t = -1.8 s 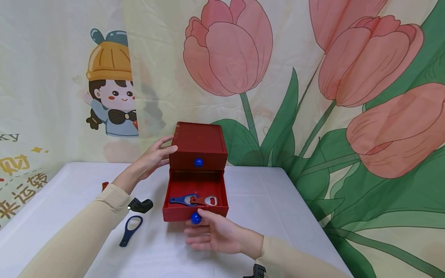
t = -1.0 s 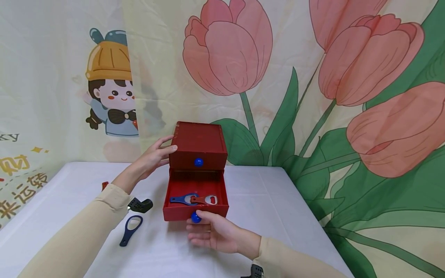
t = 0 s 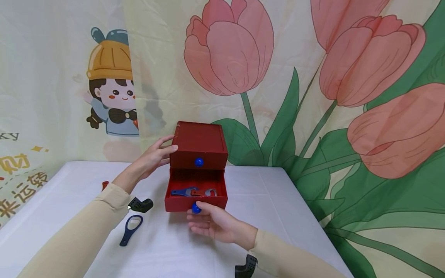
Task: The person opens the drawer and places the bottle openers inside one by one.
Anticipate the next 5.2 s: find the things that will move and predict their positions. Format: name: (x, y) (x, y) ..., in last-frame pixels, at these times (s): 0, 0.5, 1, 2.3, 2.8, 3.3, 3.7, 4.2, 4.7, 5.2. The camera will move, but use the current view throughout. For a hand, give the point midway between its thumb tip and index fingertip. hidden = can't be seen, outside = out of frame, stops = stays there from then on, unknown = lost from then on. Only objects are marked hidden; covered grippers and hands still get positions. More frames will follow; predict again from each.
red middle drawer with blue knob: (197, 199) (196, 196) (196, 195) (197, 185) (197, 183) (197, 181) (197, 178) stops
right hand: (191, 208) (190, 202) (190, 201) (191, 190) (191, 188) (191, 185) (191, 182) (192, 180) stops

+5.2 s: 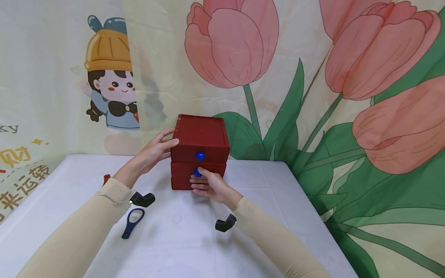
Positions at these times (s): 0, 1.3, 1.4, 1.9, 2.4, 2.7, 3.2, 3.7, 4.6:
right hand: (193, 173) (196, 174) (198, 176) (216, 181) (233, 158) (233, 142) (226, 134) (221, 134) (222, 134)

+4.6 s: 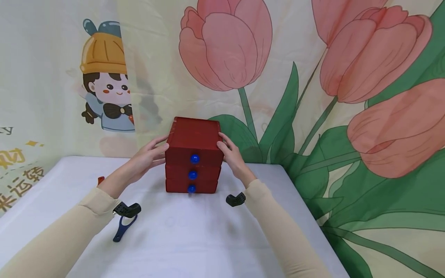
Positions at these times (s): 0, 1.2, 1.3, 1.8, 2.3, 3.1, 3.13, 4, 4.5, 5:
left hand: (164, 140) (159, 176) (160, 180) (171, 192) (182, 194) (189, 190) stops

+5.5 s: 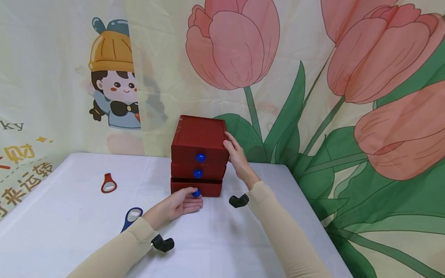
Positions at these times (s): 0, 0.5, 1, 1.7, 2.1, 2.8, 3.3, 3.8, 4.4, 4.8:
red bottom drawer with blue knob: (197, 188) (197, 191) (196, 194) (196, 198) (196, 201) (195, 206) stops
left hand: (196, 193) (196, 197) (196, 203) (195, 206) (195, 210) (195, 219) (195, 220) (194, 221) (183, 223) (170, 222)

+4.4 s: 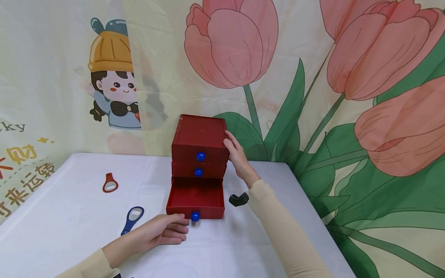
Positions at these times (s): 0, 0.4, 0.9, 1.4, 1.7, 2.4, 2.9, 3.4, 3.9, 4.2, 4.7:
blue bottle opener: (131, 219) (131, 219) (131, 219) (131, 219) (130, 220) (132, 219) (132, 218) (133, 215) (138, 207) (147, 197) (166, 193)
left hand: (184, 221) (171, 220) (150, 207) (138, 205) (135, 208) (136, 215) (135, 214) (137, 214) (142, 205) (152, 197) (170, 192)

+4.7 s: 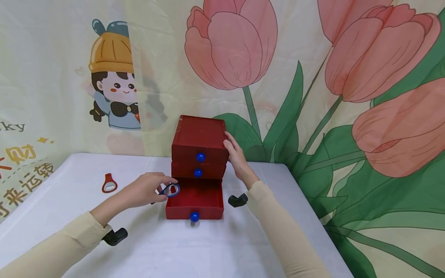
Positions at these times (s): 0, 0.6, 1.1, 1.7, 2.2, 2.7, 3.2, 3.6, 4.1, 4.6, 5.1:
blue bottle opener: (167, 192) (187, 193) (202, 197) (206, 199) (207, 200) stops
left hand: (170, 193) (189, 194) (204, 199) (208, 201) (210, 201) (209, 201) (191, 194) (163, 186) (138, 185) (122, 185) (108, 188)

